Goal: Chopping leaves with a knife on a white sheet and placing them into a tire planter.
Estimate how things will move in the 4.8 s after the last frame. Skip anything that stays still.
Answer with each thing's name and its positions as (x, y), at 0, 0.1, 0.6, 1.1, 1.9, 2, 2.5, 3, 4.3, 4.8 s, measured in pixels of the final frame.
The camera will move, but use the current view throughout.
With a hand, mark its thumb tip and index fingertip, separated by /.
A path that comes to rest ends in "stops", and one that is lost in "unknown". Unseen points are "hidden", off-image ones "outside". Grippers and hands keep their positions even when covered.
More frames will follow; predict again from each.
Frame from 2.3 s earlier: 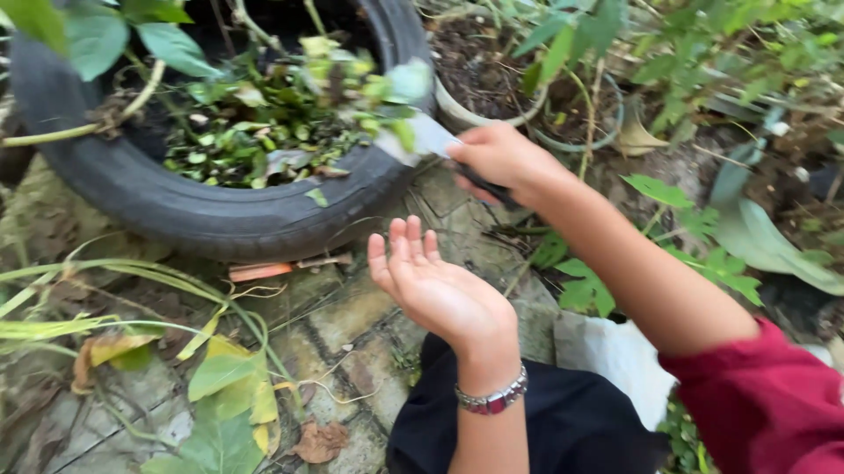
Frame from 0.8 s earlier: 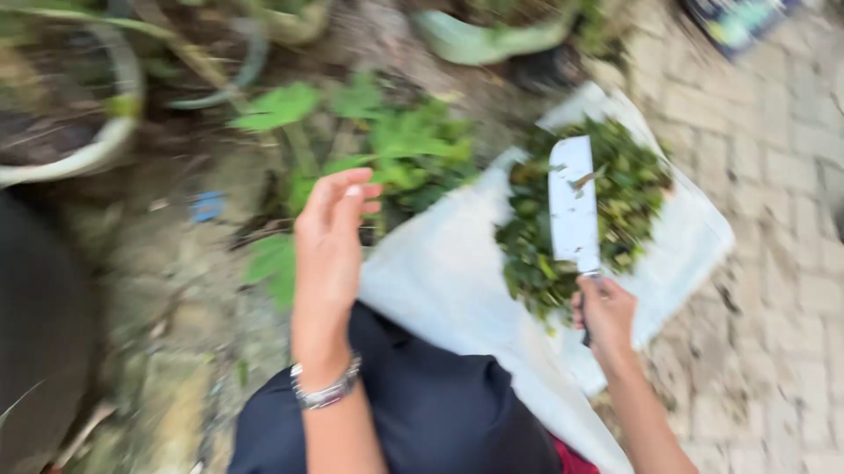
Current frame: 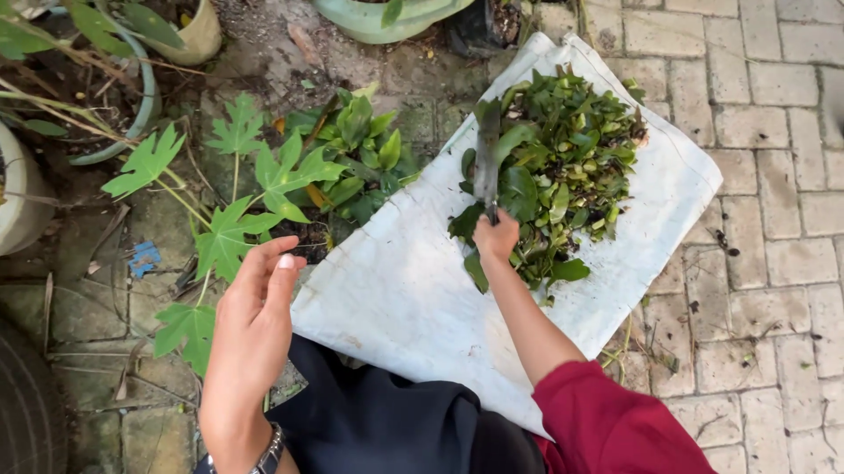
cleaver with black handle: (488, 165) (494, 176) (510, 204) (526, 255) (603, 328) (593, 312) (556, 272) (584, 288) (585, 288) (578, 278)
pile of chopped leaves: (554, 171) (553, 174) (560, 164) (568, 167) (574, 166) (574, 166) (565, 163) (559, 164) stops
left hand: (289, 257)/(293, 242) (289, 258)/(293, 243) (313, 257)/(308, 244) (315, 257)/(309, 240) (321, 264)/(304, 246) (323, 265)/(305, 248) (326, 271)/(307, 253) (322, 275)/(304, 259) stops
right hand: (482, 214)/(485, 210) (492, 225)/(495, 221) (529, 264)/(528, 258) (555, 306)/(557, 298) (624, 344)/(620, 366) (609, 327)/(603, 335) (554, 258)/(550, 277) (583, 276)/(578, 296) (584, 279)/(584, 301) (579, 278)/(575, 296)

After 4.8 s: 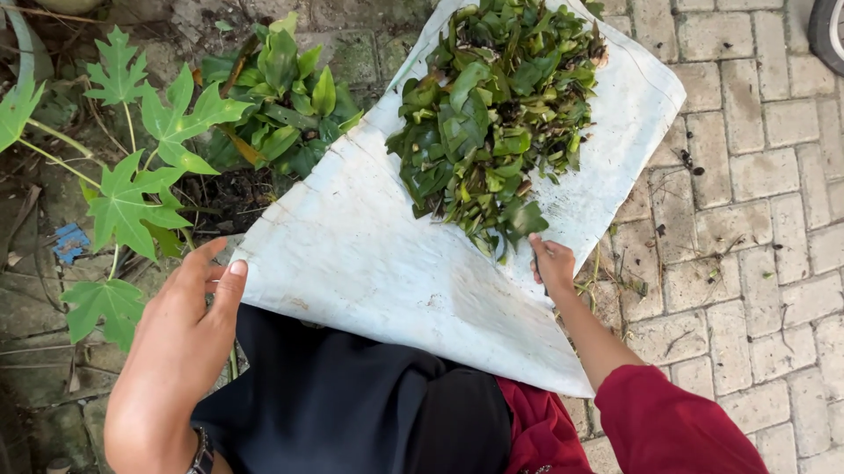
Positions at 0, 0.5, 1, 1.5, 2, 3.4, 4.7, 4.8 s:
cleaver with black handle: (530, 234) (523, 236) (542, 231) (547, 203) (512, 174) outside outside outside
pile of chopped leaves: (494, 116) (496, 119) (491, 122) (506, 131) stops
scoop of chopped leaves: hidden hidden (536, 168) (540, 150) (473, 115) outside outside outside
left hand: (241, 263)/(218, 243) (243, 261)/(220, 239) (246, 264)/(223, 239) (226, 287)/(184, 250) (6, 391)/outside outside outside outside
right hand: (531, 234)/(528, 253) (523, 231)/(520, 252) (546, 228)/(541, 249) (561, 213)/(553, 234) (532, 185)/(538, 215) outside outside outside

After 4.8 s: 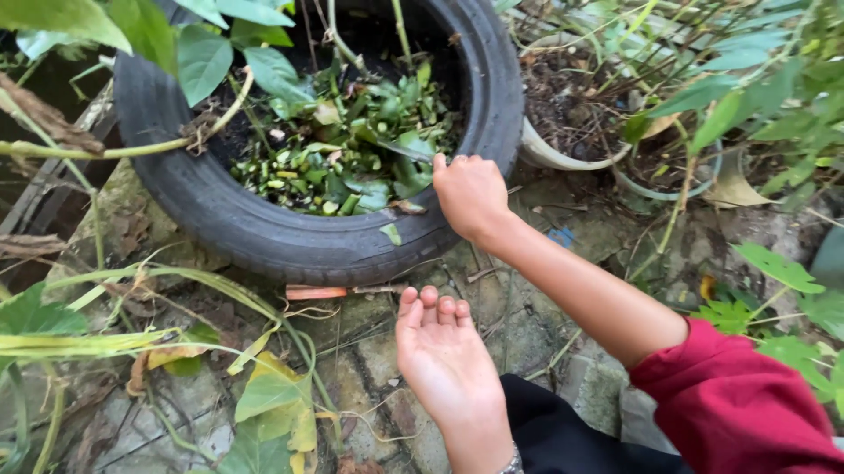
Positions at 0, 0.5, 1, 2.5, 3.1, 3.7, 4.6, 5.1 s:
cleaver with black handle: (411, 154) (466, 143) (718, 343) outside outside outside outside outside
left hand: (412, 305)/(411, 294) (411, 304)/(412, 296) (732, 335)/(722, 310) (693, 463)/(681, 433) (694, 463)/(674, 432) stops
right hand: (452, 185)/(447, 166) (515, 203)/(516, 179) (749, 415)/(733, 424) outside outside outside outside outside

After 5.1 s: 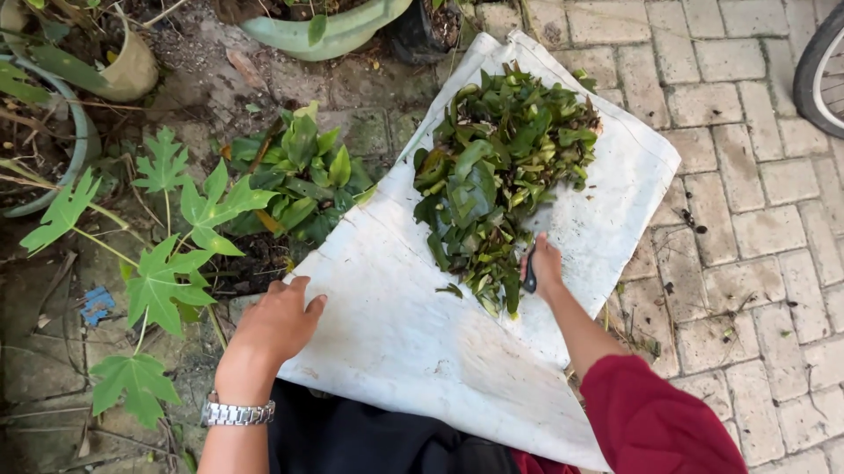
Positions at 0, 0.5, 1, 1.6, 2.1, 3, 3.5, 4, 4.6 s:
cleaver with black handle: (530, 240) (529, 241) (536, 238) (532, 260) (482, 267) (354, 280) (291, 301) (172, 339) (41, 391)
scoop of chopped leaves: hidden hidden (551, 175) (533, 190) (464, 194) (263, 184) (172, 216) (23, 283) outside
left hand: (320, 298)/(301, 279) (318, 298)/(300, 278) (316, 297)/(298, 277) (308, 303)/(289, 278) (275, 320)/(258, 285) outside outside outside outside
right hand: (543, 231)/(529, 250) (536, 246)/(529, 272) (546, 256)/(534, 282) (544, 280)/(535, 311) (500, 292)/(497, 327) (387, 300)/(411, 344) (334, 325)/(365, 368) (222, 355)/(272, 393) (84, 397)/(151, 427)

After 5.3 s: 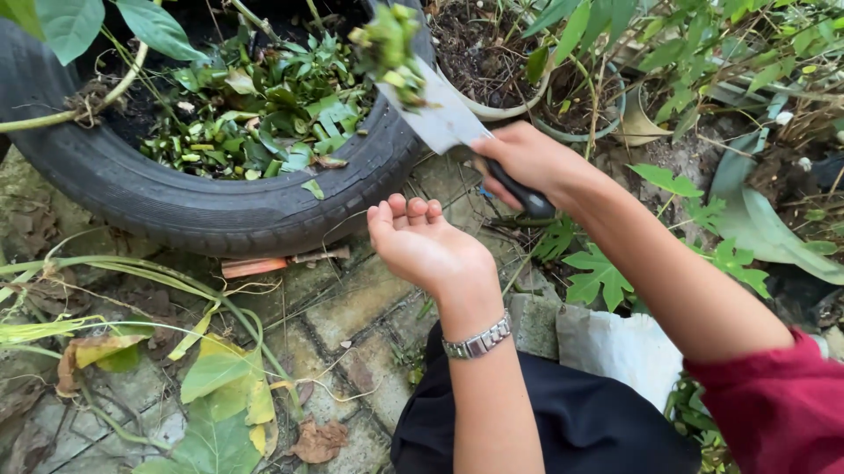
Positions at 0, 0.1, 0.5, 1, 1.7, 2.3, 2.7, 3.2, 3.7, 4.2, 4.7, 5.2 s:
cleaver with black handle: (446, 121) (422, 109) (444, 110) (771, 325) outside (655, 405) (684, 452) outside outside outside outside outside
pile of chopped leaves: (699, 421) (699, 421) (699, 421) (699, 421) (699, 421) (699, 421) outside outside outside (806, 423) (761, 427) (723, 421)
scoop of chopped leaves: (390, 53) (350, 45) hidden hidden hidden hidden hidden hidden hidden hidden hidden hidden
left hand: (373, 209)/(389, 209) (373, 208)/(392, 209) (379, 207)/(394, 209) (430, 195)/(441, 198) (722, 327)/(697, 306) (699, 345)/(671, 322) (692, 341)/(663, 317) (690, 340)/(661, 316) (689, 342)/(659, 317) (680, 338)/(650, 315) (670, 340)/(642, 318) (673, 342)/(646, 319)
right hand: (473, 144)/(487, 174) (445, 135)/(453, 156) (497, 173)/(513, 176) (777, 406)/(769, 416) outside (650, 453)/(647, 466) outside outside outside outside outside outside

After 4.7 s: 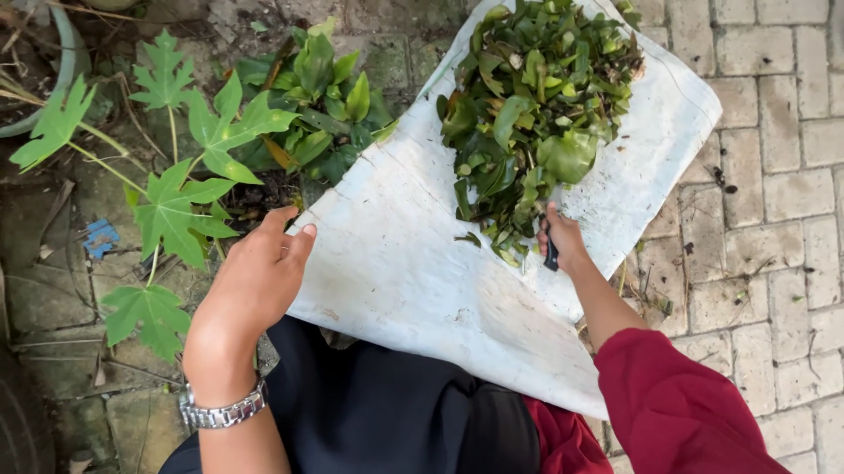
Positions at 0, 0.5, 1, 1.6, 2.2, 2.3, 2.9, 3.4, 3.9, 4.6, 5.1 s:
cleaver with black handle: (547, 211) (568, 214) (576, 198) (527, 174) (346, 185) (273, 205) outside outside outside (376, 181) (459, 202)
scoop of chopped leaves: (567, 151) (588, 165) (592, 147) (538, 101) (241, 68) (136, 99) outside outside hidden hidden hidden
left hand: (310, 229)/(291, 210) (309, 234)/(289, 215) (269, 227)/(243, 199) outside outside outside outside outside outside outside (312, 232)/(292, 216)
right hand: (551, 200)/(545, 226) (570, 218)/(563, 243) (575, 211)/(570, 242) (540, 196)/(542, 230) (373, 193)/(420, 236) (303, 217)/(362, 257) outside outside outside (422, 242)/(424, 252) (476, 247)/(471, 257)

